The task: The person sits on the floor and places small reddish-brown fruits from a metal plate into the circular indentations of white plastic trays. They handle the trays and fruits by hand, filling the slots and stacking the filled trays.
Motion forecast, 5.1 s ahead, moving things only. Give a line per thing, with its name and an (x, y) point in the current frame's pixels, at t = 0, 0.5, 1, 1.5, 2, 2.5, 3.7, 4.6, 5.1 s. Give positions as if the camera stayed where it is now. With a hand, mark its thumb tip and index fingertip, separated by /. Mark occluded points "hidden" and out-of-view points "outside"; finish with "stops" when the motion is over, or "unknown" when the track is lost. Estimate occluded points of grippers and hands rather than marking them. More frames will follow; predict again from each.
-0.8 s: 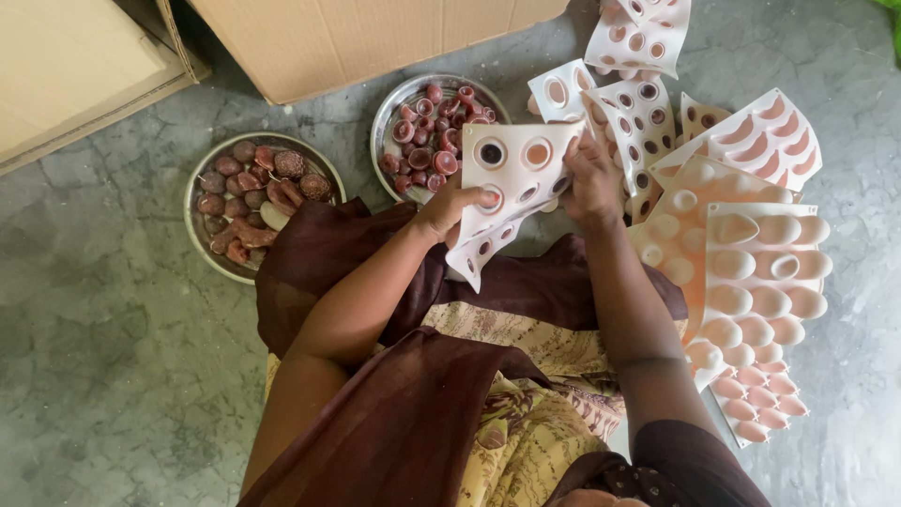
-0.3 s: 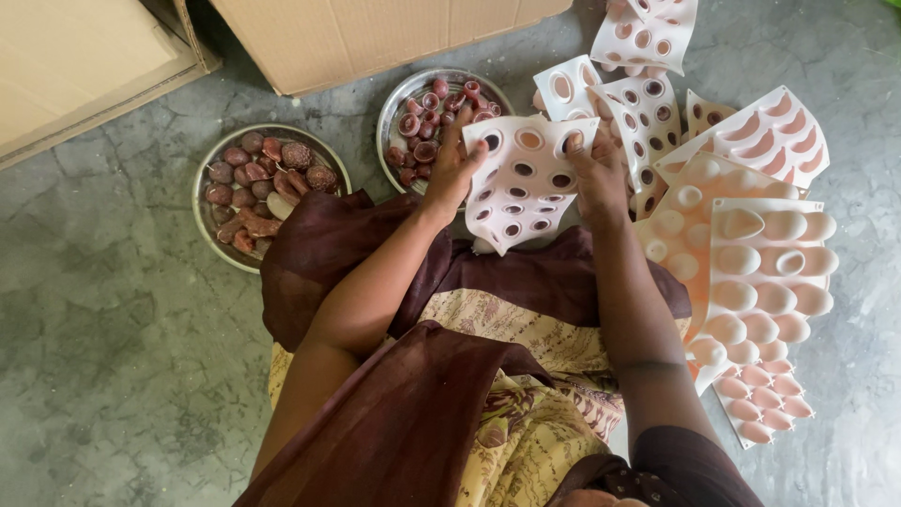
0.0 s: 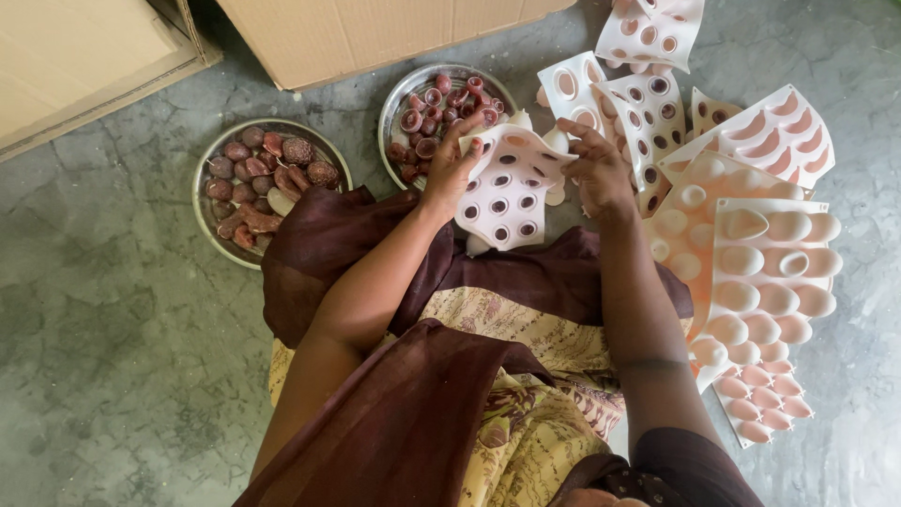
white silicone tray with dark-filled round cavities: (510, 183) (514, 185) (506, 200) (500, 213) (516, 218) (520, 226) hidden hidden hidden
white silicone tray with red-filled oval cavities: (614, 120) (614, 120) (614, 120) (614, 120) (617, 116) (649, 112) (847, 159) (524, 130) (516, 139)
left hand: (485, 144)/(482, 113) (511, 185)/(498, 129) (497, 172)/(498, 144) (487, 163)/(495, 161) (520, 224)/(509, 173) (523, 226)/(521, 188) (624, 149)/(605, 133) (494, 141)/(510, 141) (510, 163)/(509, 168)
right hand: (563, 166)/(561, 123) (561, 170)/(565, 122) (523, 190)/(515, 150) (500, 191)/(505, 162) (596, 147)/(608, 129) (654, 145)/(664, 146) (877, 159)/(860, 168) (565, 196)/(567, 183) (520, 188)/(539, 172)

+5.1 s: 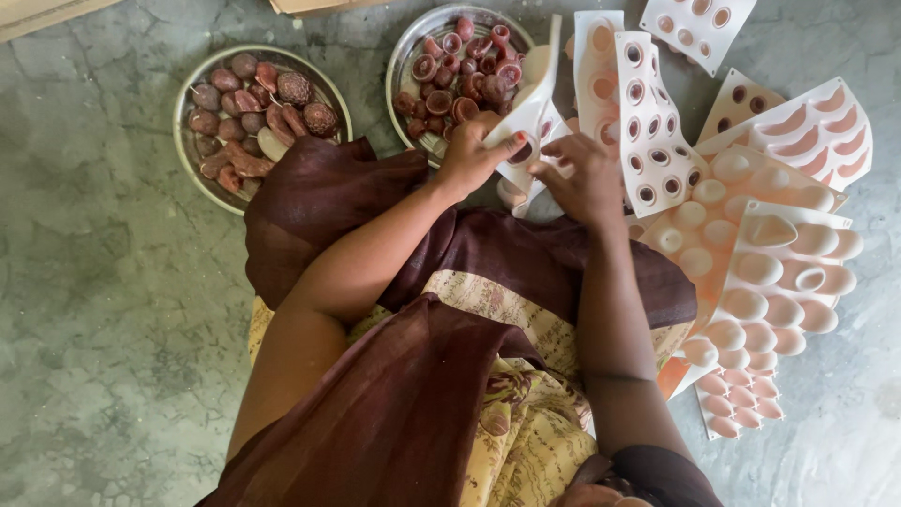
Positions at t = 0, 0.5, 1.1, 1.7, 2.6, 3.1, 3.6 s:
white silicone tray with red-filled oval cavities: (532, 120) (529, 129) (512, 146) (499, 165) (553, 204) (600, 142) (592, 134)
left hand: (520, 138)/(519, 142) (503, 121)/(507, 142) (523, 143)/(515, 149) (574, 420)/(601, 422) outside (542, 133)/(529, 126) (543, 157)/(553, 135)
right hand: (527, 166)/(550, 151) (528, 159)/(529, 159) (522, 161)/(518, 165) (518, 157)/(500, 143) (572, 177)/(573, 183) (594, 144)/(589, 151) (556, 147)/(580, 148)

